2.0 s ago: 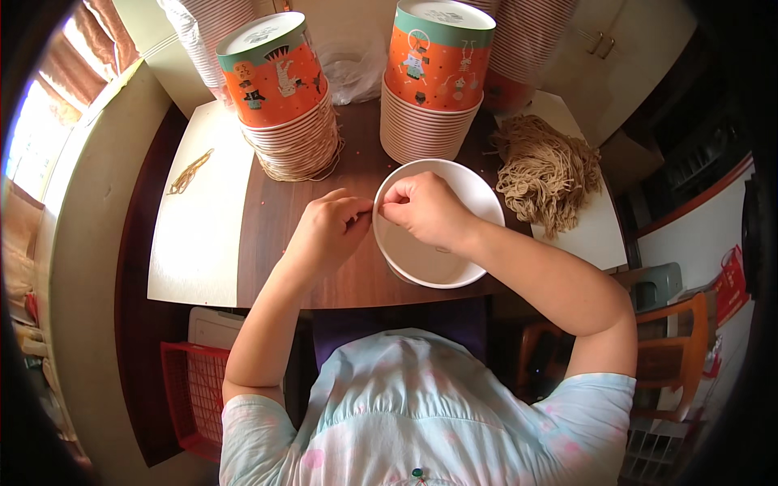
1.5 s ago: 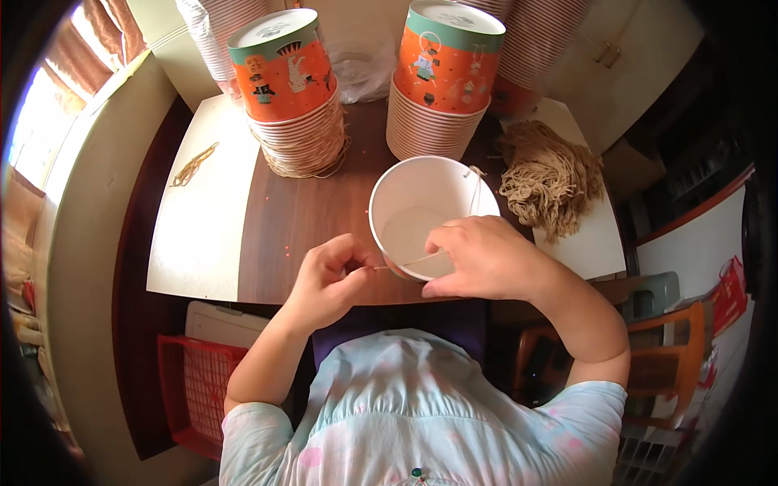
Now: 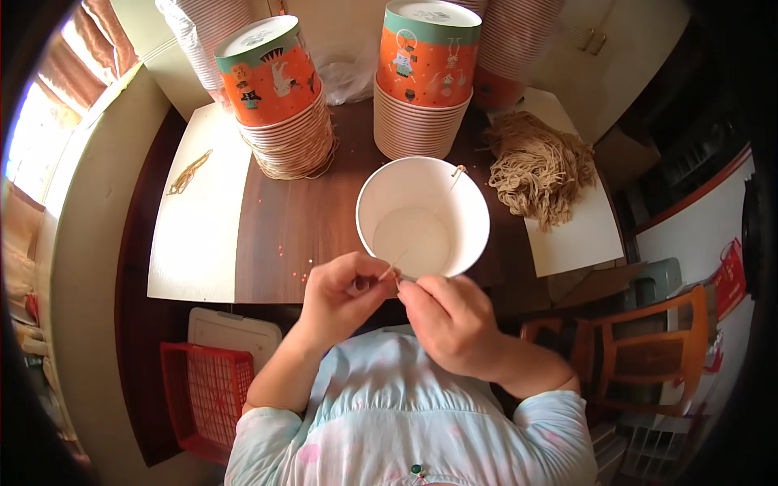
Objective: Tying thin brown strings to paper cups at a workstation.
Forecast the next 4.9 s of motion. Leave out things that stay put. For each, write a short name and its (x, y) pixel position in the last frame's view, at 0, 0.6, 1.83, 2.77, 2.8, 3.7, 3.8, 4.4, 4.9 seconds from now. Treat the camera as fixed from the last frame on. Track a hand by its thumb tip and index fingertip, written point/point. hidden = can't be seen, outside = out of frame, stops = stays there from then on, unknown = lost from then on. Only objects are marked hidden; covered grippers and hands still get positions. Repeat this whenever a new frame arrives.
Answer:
orange and green paper cup: (422, 219) (382, 202) (353, 194) (384, 192) (383, 192) (358, 189) stops
thin brown string: (404, 254) (391, 217) (350, 204) (381, 198) (380, 198) (354, 198) stops
left hand: (388, 283)/(386, 279) (370, 271)/(369, 267) (359, 266)/(355, 262) (366, 270)/(364, 260) (364, 269)/(363, 260) (356, 261)/(358, 254) stops
right hand: (417, 301)/(406, 288) (397, 277)/(390, 259) (378, 256)/(364, 251) (386, 253)/(376, 251) (386, 253)/(377, 251) (388, 258)/(391, 246) (382, 259)/(386, 252) (381, 260)/(377, 252) (386, 261)/(381, 247)

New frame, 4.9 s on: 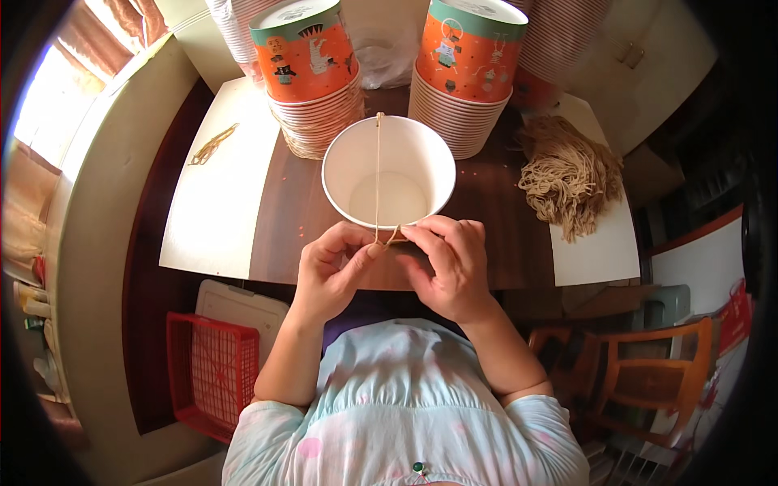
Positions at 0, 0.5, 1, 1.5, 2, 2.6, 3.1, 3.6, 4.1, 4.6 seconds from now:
orange and green paper cup: (388, 175) (380, 180) (407, 185) (224, 4) (302, 48) stops
orange and green paper cup: (472, 49) (472, 49) (472, 49) (472, 49) (472, 49) (461, 28) (548, 88) (409, 205) stops
thin brown string: (378, 185) (359, 180) (366, 225) hidden hidden hidden hidden hidden hidden hidden
left hand: (377, 248)/(378, 245) (350, 243)/(346, 247) (340, 268)/(338, 271) (208, 62)/(156, 22) (308, 82)/(260, 55) (475, 106)/(409, 56) (429, 101)/(420, 72) (395, 269)/(399, 262) (385, 284)/(396, 265) (413, 312)/(426, 302)
right hand: (410, 253)/(407, 238) (405, 246)/(400, 240) (452, 159)/(454, 129) (366, 45)/outside (344, 85)/(346, 63) (465, 10)/outside (596, 140)/(587, 127) (521, 162)/(524, 159) (536, 160)/(534, 152) (525, 164)/(524, 160)

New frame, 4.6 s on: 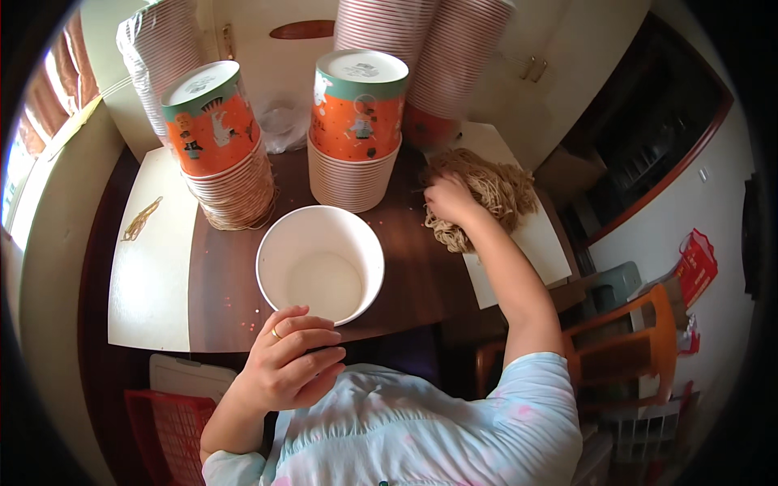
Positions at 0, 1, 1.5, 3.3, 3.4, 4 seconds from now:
orange and green paper cup: (320, 265) (320, 265) (320, 265) (332, 271) (333, 272) (298, 251)
thin brown string: hidden (295, 250) (354, 340) (374, 328) (374, 328) (305, 311)
left hand: (335, 363)/(341, 354) (276, 258)/(281, 252) (265, 278)/(260, 273) (265, 269)/(266, 261) (268, 271)/(266, 265) (289, 323)/(294, 324)
right hand: (432, 201)/(430, 196) (309, 258)/(304, 239) (283, 275)/(282, 272) (275, 259)/(281, 265) (276, 260)/(283, 266) (341, 305)/(347, 291)

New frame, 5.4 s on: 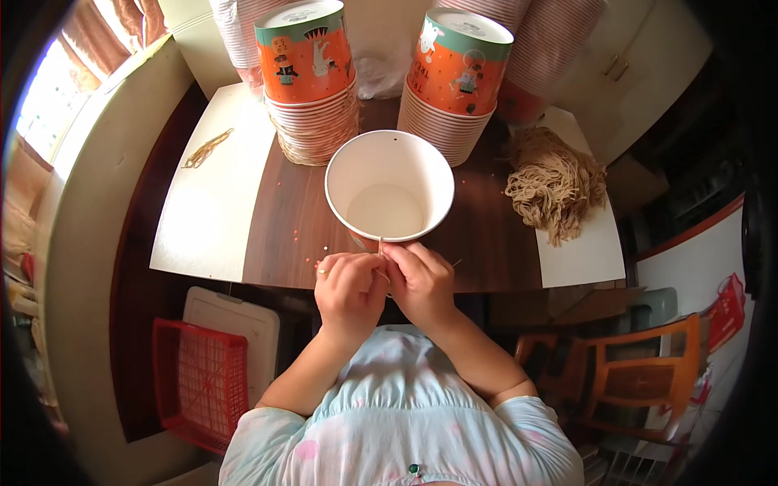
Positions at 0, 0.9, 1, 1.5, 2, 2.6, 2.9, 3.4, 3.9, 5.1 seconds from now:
orange and green paper cup: (389, 188) (335, 188) (335, 188) (336, 188) (338, 189) (334, 191) (331, 195) (343, 186) (359, 181) (362, 198)
thin brown string: (382, 253) (362, 251) (361, 252) (359, 253) (357, 256) (366, 260) (366, 263) (366, 251) (367, 252) (375, 278)
left hand: (377, 268)/(374, 261) (351, 260)/(348, 253) (351, 261)/(347, 253) (354, 262)/(348, 256) (349, 262)/(346, 254) (350, 265)/(353, 250) (353, 270)/(354, 260) (350, 267)/(353, 258) (350, 253)/(352, 247) (375, 299)/(376, 304)
right hand: (388, 260)/(387, 244) (385, 251)/(386, 233) (392, 254)/(395, 233) (370, 254)/(369, 246) (363, 255)/(355, 252) (370, 245)/(359, 245) (371, 244)/(360, 246) (390, 249)/(392, 237) (396, 249)/(386, 243) (375, 264)/(367, 255)

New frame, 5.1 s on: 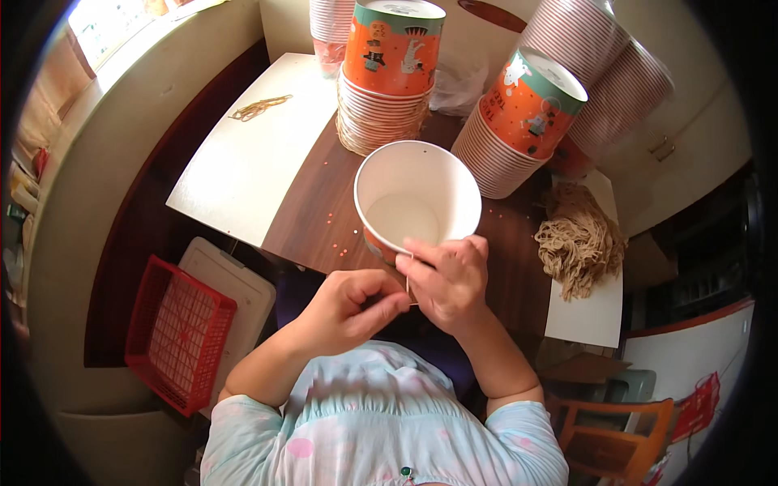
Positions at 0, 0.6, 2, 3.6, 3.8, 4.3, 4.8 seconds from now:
orange and green paper cup: (416, 202) (462, 207) (472, 217) (491, 245) (488, 240) (496, 262) (488, 253)
thin brown string: (408, 282) (432, 273) (496, 274) (537, 252) (449, 238) (446, 275) (446, 257)
left hand: (405, 303)/(403, 308) (360, 291)/(363, 299) (431, 176)/(436, 160) (432, 224)/(434, 220) (397, 229)/(401, 231) (439, 253)/(447, 252) (433, 255)/(445, 256)
right hand: (409, 269)/(408, 258) (504, 260)/(501, 246) (467, 175)/(466, 182) (451, 227)/(452, 230) (467, 272)/(472, 249) (449, 259)/(449, 252) (475, 280)/(484, 274)

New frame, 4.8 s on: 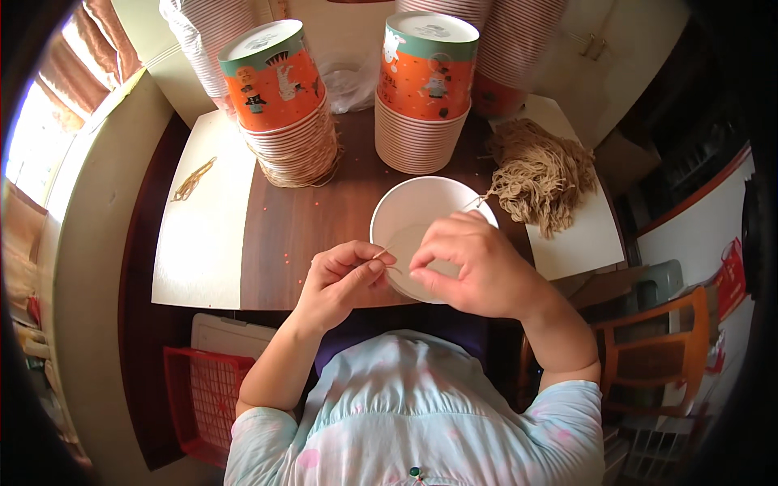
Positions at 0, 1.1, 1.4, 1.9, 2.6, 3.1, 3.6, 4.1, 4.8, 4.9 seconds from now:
orange and green paper cup: (432, 237) (387, 215) (358, 213) (360, 211) (357, 212) (367, 209) (369, 200) (369, 200) (377, 209) (381, 210)
thin brown string: (389, 259) (378, 259) (360, 217) (347, 218) (352, 219) (352, 214) (360, 208) (353, 207) (356, 221) (352, 258)
left hand: (376, 263)/(389, 258) (375, 286)/(376, 283) (359, 280)/(358, 282) (360, 282)/(358, 278) (364, 286)/(363, 276) (349, 281)/(350, 274) (356, 274)/(356, 267) (346, 268)/(348, 262) (338, 265)/(342, 268) (313, 254)/(323, 254)
right hand: (424, 271)/(429, 262) (403, 289)/(403, 286) (384, 285)/(365, 278) (385, 270)/(367, 269) (390, 273)/(372, 271) (396, 267)/(383, 270) (380, 273)/(380, 263) (393, 275)/(385, 269) (369, 283)/(364, 275) (376, 273)/(369, 268)

